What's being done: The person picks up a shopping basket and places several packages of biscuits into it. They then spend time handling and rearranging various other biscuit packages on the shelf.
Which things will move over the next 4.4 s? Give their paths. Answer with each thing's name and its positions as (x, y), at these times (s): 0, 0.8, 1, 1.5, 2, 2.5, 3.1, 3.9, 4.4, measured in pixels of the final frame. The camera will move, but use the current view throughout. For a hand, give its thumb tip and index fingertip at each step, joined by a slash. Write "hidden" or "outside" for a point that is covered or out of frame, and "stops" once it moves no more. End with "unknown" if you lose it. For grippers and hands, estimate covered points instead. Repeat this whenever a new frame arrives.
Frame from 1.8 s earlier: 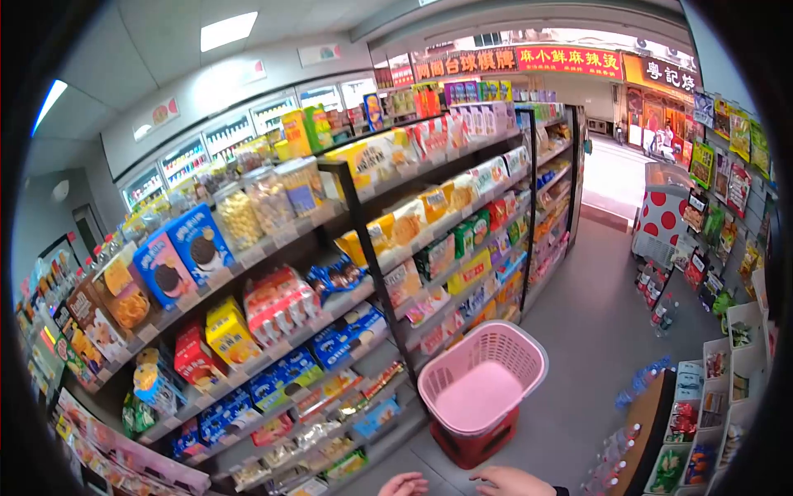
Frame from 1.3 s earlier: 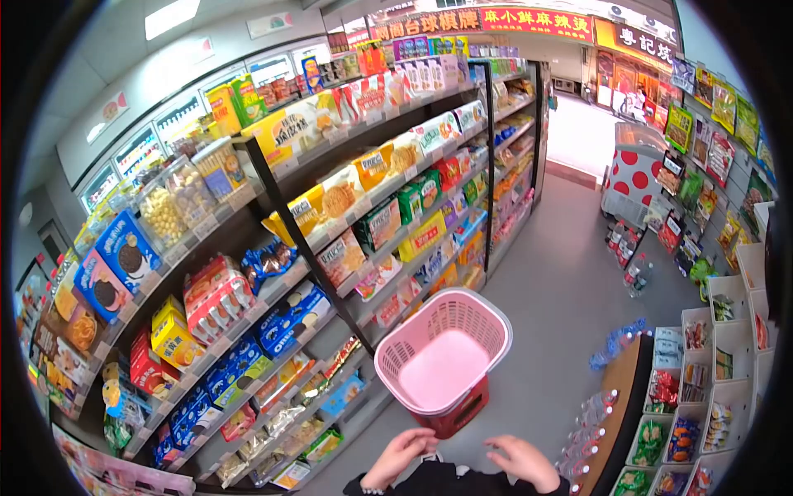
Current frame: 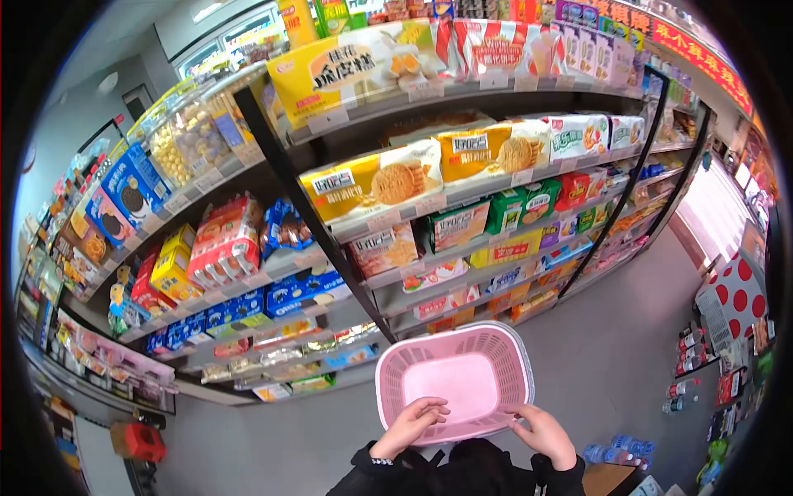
pink plastic shopping basket: (454, 382) (454, 382) (454, 382) (454, 382) (455, 381) (450, 385) (440, 393) (412, 401) (406, 400)
left hand: (434, 410)/(443, 402) (402, 423)/(411, 414) (382, 425)/(390, 417) (390, 421)/(383, 411) (406, 433)/(383, 435) (422, 434)/(419, 433) (405, 443)/(404, 442) (372, 453)/(373, 448) (364, 454)/(363, 449)
right hand: (513, 426)/(510, 413) (495, 428)/(492, 412) (510, 417)/(512, 400) (535, 380)/(544, 366) (521, 375)/(516, 379) (500, 419)/(497, 422) (487, 428)/(485, 431) (465, 429)/(463, 431) (453, 422)/(450, 424)

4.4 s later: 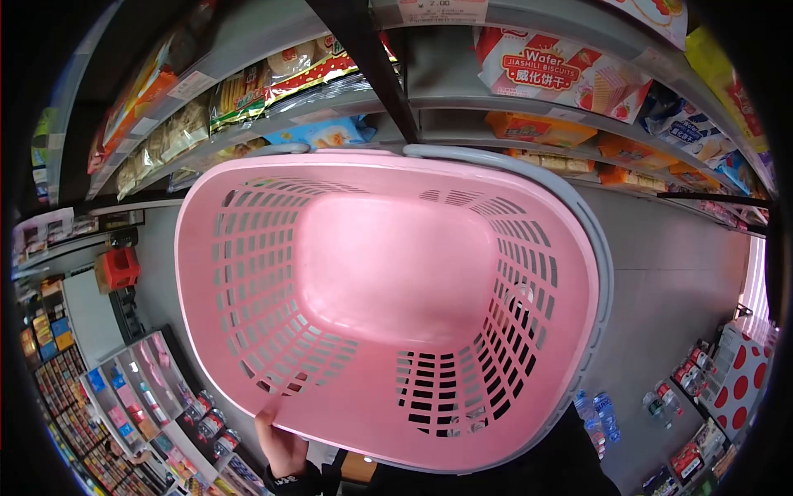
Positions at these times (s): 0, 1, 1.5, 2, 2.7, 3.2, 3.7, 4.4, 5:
pink plastic shopping basket: (392, 288) (325, 282) (301, 299) (322, 307) (299, 293) (289, 288) stops
left hand: (266, 409)/(275, 378) (240, 391)/(248, 365) (236, 393)/(247, 372) (231, 422)/(241, 407) (447, 427)/(425, 390) (472, 433)/(398, 382) (640, 493)/(635, 431) unknown
right hand: (468, 334)/(460, 327) (452, 309)/(443, 294) (429, 327)/(422, 305) (487, 395)/(481, 372) outside/(604, 491) unknown

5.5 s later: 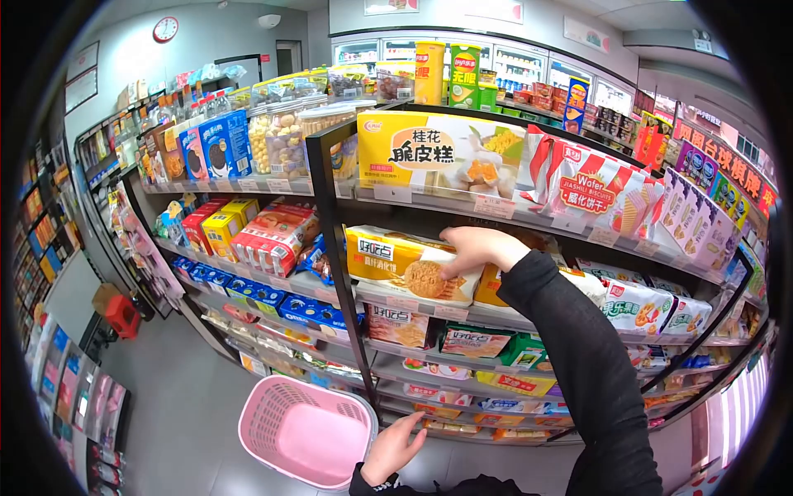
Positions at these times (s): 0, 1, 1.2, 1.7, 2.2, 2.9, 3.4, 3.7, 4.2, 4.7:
yellow and white digestive biscuit pack: (414, 265) (461, 305) (471, 365) (373, 436) (304, 424) (333, 429) stops
yellow and white digestive biscuit pack: (564, 288) (564, 288) (564, 288) (564, 288) (564, 288) (564, 288) (564, 288) (564, 288) (544, 289) (509, 347)
left hand: (425, 433)/(421, 413) (454, 368)/(463, 338) (459, 405)/(457, 371) (359, 449)/(362, 438) (297, 437)/(304, 436) (319, 435)/(324, 436) unknown
right hand: (445, 277)/(445, 241) (517, 330)/(527, 279) (524, 388)/(532, 350) (413, 439)/(407, 433) (350, 422)/(350, 422) (391, 444)/(388, 441) unknown

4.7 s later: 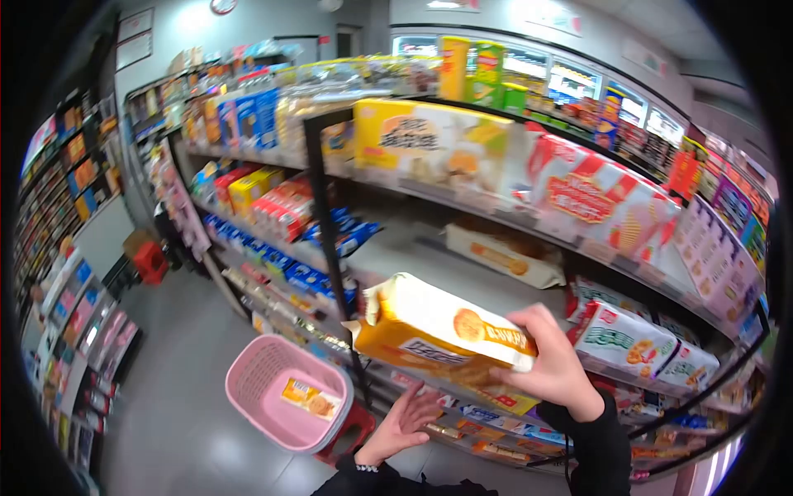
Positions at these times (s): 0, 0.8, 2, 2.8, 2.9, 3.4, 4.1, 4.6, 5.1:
yellow and white digestive biscuit pack: (444, 337) (293, 393) (309, 397) (300, 392) stops
yellow and white digestive biscuit pack: (504, 254) (504, 254) (504, 254) (495, 251) (496, 251) (505, 244) (508, 240) (504, 237) (499, 240)
left hand: (426, 432)/(424, 389) (278, 406)/(285, 399) (301, 402)/(303, 402) (335, 363)/(342, 355) (356, 355)/(364, 346) (466, 282)/(473, 271) (528, 263)/(531, 244) (516, 255)/(520, 251) (505, 234)/(509, 245)
right hand: (502, 371)/(508, 326) (298, 395)/(306, 393) (329, 380)/(329, 365) (522, 254)/(523, 244) (522, 253)/(523, 244) (524, 234)/(532, 214) (529, 247)/(533, 235) (533, 238)/(530, 219) (535, 265)/(534, 239)

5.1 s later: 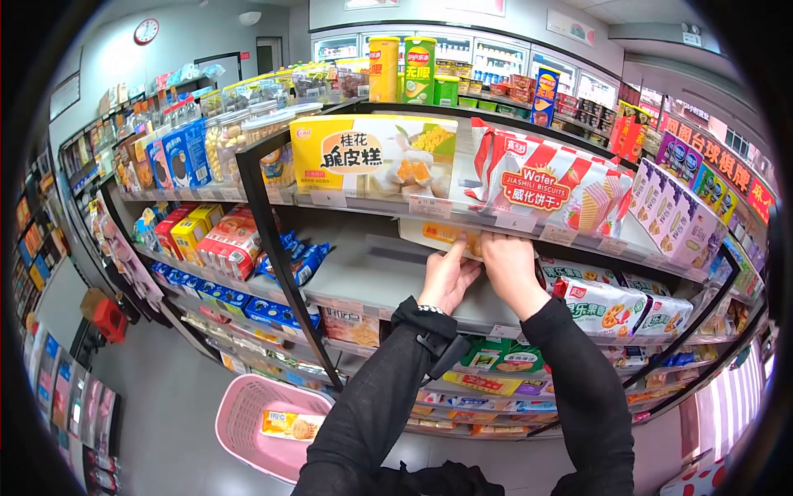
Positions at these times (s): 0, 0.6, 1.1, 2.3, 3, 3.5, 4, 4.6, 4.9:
yellow and white digestive biscuit pack: (456, 239) (452, 258) (382, 357) (290, 426) stops
white and red fruit jam biscuit pack: (603, 308) (603, 308) (603, 308) (603, 308) (603, 308) (603, 308) (590, 311) (592, 316) (473, 385)
left hand: (462, 234)/(466, 242) (441, 263)/(452, 266) (355, 396)/(349, 363) (286, 434)/(288, 430) unknown
right hand: (497, 258)/(492, 233) (463, 307)/(465, 273) (442, 419)/(456, 366) (311, 432)/(308, 422) unknown

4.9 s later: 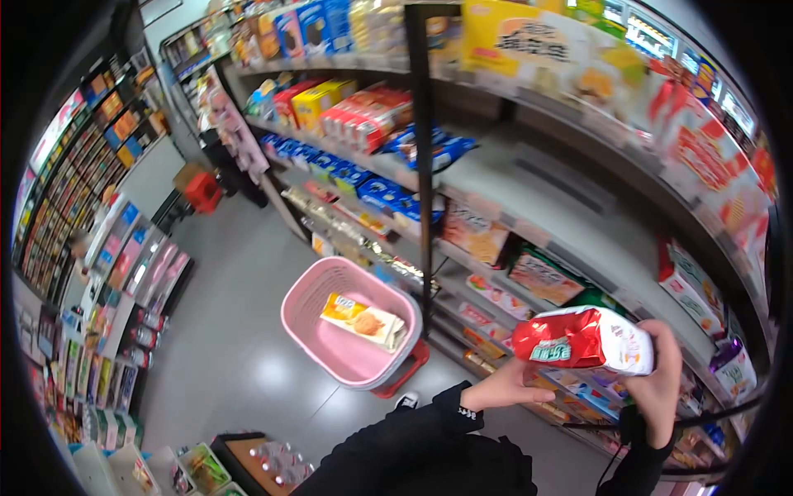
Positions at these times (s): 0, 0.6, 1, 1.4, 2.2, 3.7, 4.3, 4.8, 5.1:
white and red fruit jam biscuit pack: (585, 341) (357, 338) (343, 348) (348, 344) (354, 340) (359, 351) (355, 350) hidden hidden
left hand: (546, 391)/(552, 343) (339, 342)/(352, 341) (328, 346)/(337, 350) (345, 339)/(348, 342) (350, 330)/(350, 333) (354, 347)/(354, 349) (356, 362)/(348, 347) (463, 298)/(468, 288) (665, 314)/(674, 291)
right hand: (624, 369)/(641, 334) (378, 345)/(383, 335) (371, 349)/(374, 351) (373, 350)/(378, 341) (378, 354)/(378, 348) (387, 363)/(388, 355) (407, 363)/(407, 356) (576, 371)/(580, 350) (722, 334)/(732, 319)

